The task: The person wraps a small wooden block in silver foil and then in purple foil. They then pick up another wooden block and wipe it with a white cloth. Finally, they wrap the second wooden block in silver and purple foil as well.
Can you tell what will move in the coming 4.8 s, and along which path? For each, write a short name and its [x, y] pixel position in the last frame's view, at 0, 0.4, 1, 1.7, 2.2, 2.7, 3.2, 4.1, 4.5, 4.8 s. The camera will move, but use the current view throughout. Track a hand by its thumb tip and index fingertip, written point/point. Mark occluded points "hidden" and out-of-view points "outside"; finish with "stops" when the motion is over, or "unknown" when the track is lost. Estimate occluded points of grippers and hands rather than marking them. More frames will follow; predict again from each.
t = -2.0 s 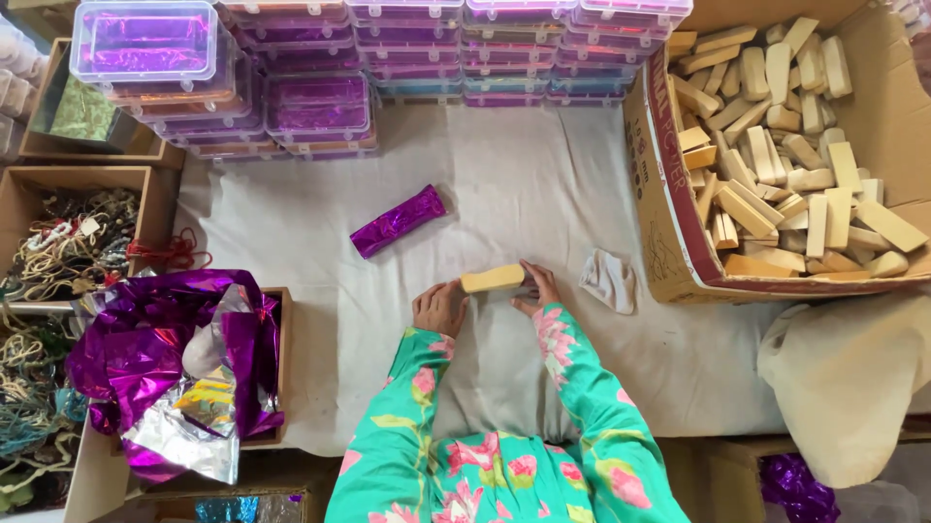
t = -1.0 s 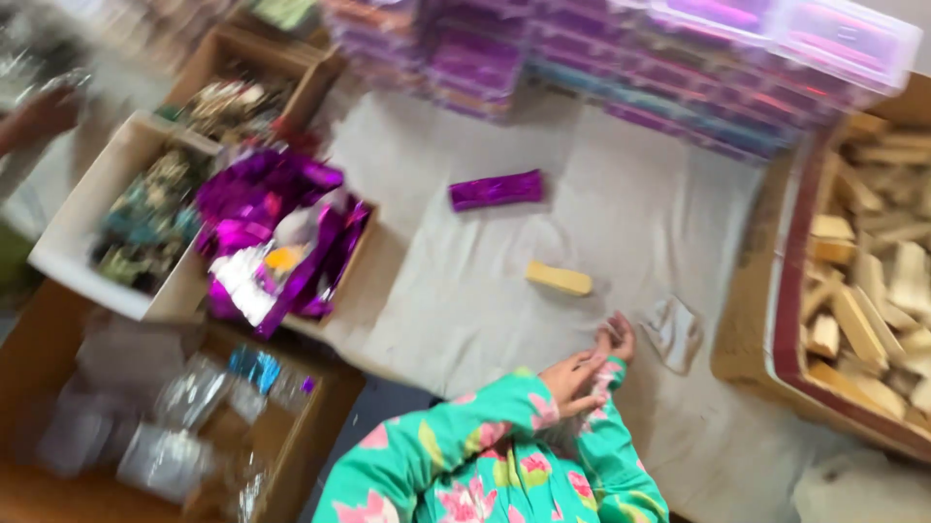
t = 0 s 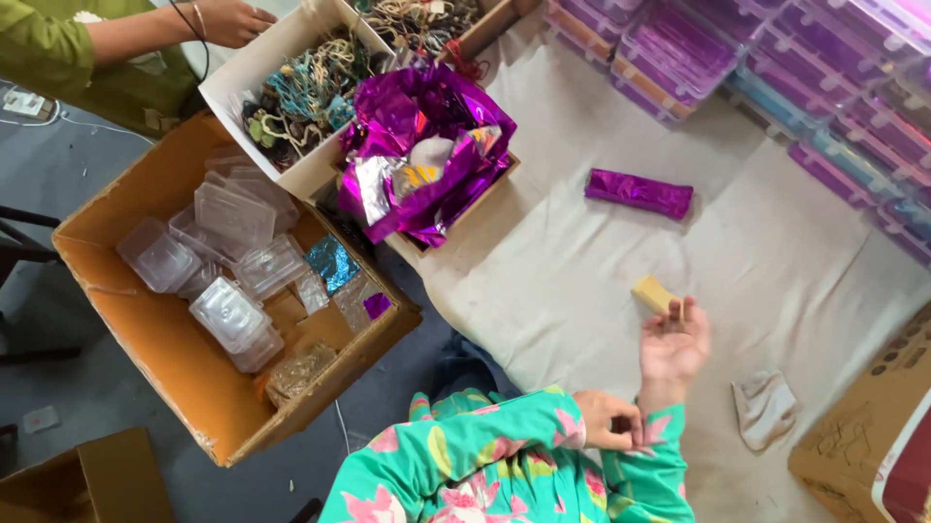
smooth egg-shaped stone: [431, 154] [431, 154] [431, 154] [431, 154] [431, 154] [431, 154] [440, 154] [396, 120] [407, 132] [404, 135]
left hand: [629, 437]/[636, 429] [483, 279]/[487, 275] [522, 350]/[550, 284] [526, 352]/[569, 308] [499, 190]/[505, 171] [421, 211]/[420, 199] [439, 166]/[438, 128] [415, 125]/[375, 89] [420, 136]/[380, 100] [420, 137]/[379, 101]
right hand: [701, 314]/[694, 299] [693, 267]/[666, 248] [554, 171]/[544, 165] [561, 163]/[554, 159] [527, 185]/[520, 181] [466, 191]/[457, 162] [459, 226]/[454, 215] [399, 244]/[413, 203] [402, 234]/[410, 195] [414, 235]/[433, 197]

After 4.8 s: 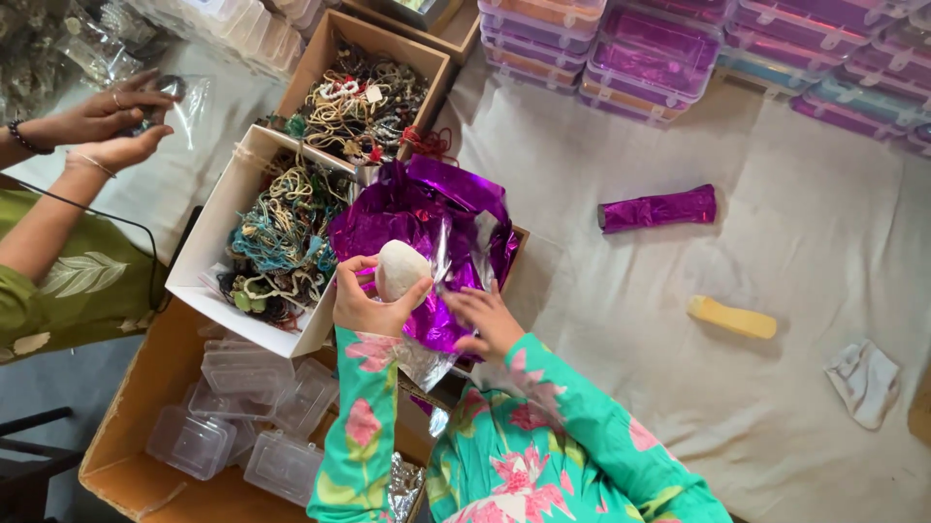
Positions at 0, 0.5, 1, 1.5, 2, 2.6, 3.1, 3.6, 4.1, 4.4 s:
smooth egg-shaped stone: [403, 272] [438, 258] [433, 271] stops
purple and silver foil sheet: [460, 276] [548, 226] [622, 324] [685, 388] [717, 414] [716, 400] [712, 386] [756, 405] [740, 385] [694, 396]
left hand: [428, 279]/[370, 262] [458, 267]/[421, 240] [540, 318]/[530, 289] [660, 391]/[653, 379] [685, 434]/[696, 411] [678, 367]/[673, 362] [660, 352]/[656, 346] [714, 404]/[703, 367] [762, 466]/[784, 413] [753, 416]/[757, 409]
right hand: [451, 353]/[448, 300] [649, 294]/[584, 266] [689, 369]/[695, 359] [712, 419]/[714, 402] [744, 418]/[750, 402] [769, 415]/[791, 395] [807, 410]/[807, 397] [850, 439]/[863, 430] [813, 447]/[825, 434] [789, 430]/[800, 420]

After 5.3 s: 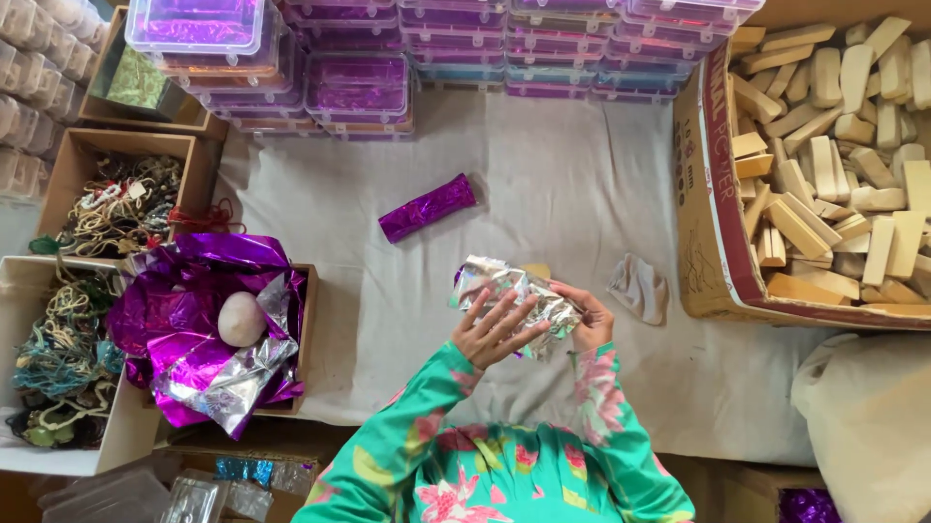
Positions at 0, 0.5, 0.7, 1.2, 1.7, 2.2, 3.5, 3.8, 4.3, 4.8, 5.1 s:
stacked pair of small wooden blocks: [534, 270] [534, 270] [534, 270] [512, 275] [562, 311] [507, 261] [499, 295] [507, 292] [506, 295] [510, 289] [511, 282]
purple and silver foil sheet: [514, 302] [509, 264] [435, 268] [402, 239] [485, 242] [489, 237] [498, 242] stops
left hand: [524, 324]/[545, 314] [492, 314]/[511, 289] [453, 309]/[455, 283] [465, 315]/[447, 287] [521, 334]/[529, 288] [528, 341]/[526, 304] [492, 308]/[481, 278] [490, 316]/[485, 279] [487, 318]/[481, 284] [488, 309]/[464, 264] [494, 299]/[475, 252]
right hand: [559, 307]/[557, 288] [553, 282]/[548, 242] [540, 269]/[565, 226] [519, 293]/[511, 266] [552, 322]/[562, 301] [502, 274]/[514, 252] [510, 309]/[501, 273] [518, 313]/[513, 268] [529, 311]/[520, 277] [530, 305]/[531, 274] [529, 305]/[528, 270]

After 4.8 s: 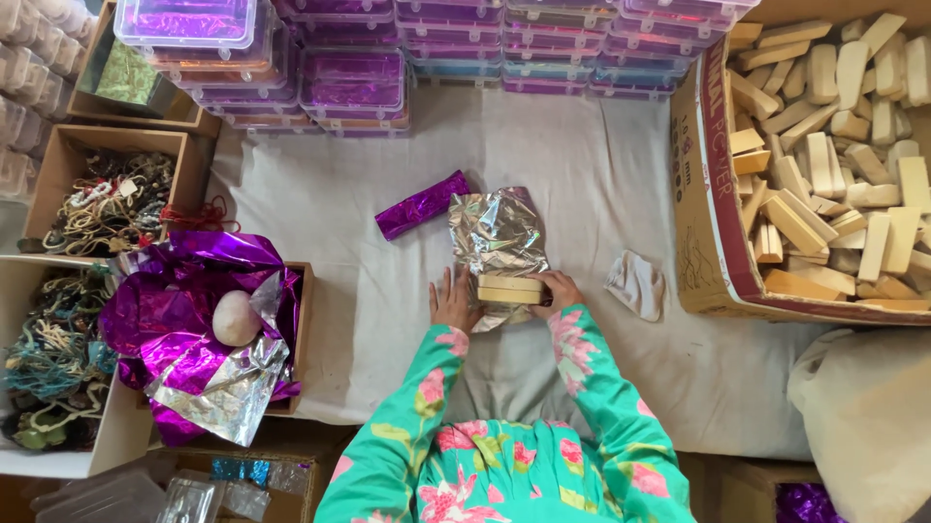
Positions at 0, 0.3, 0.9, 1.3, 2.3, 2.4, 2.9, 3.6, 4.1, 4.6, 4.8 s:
purple and silver foil sheet: [498, 250] [498, 250] [498, 250] [498, 250] [513, 238] [513, 240] [510, 242] [511, 242] [519, 244] [514, 244] [512, 244]
left hand: [489, 311]/[465, 265] [494, 301]/[476, 254] [486, 304]/[482, 262] [489, 307]/[484, 267] [497, 301]/[499, 283] [498, 301]/[499, 283] [498, 281]/[494, 273] [507, 291]/[507, 276] [504, 293]/[508, 277] [499, 296]/[506, 271] [495, 285]/[505, 265]
right hand: [531, 307]/[532, 276] [529, 307]/[529, 272] [528, 309]/[527, 273] [530, 306]/[531, 270] [526, 304]/[527, 271] [526, 302]/[527, 272] [525, 281]/[525, 268] [526, 279]/[529, 265] [561, 278]/[575, 261] [523, 298]/[519, 267] [524, 295]/[517, 262]

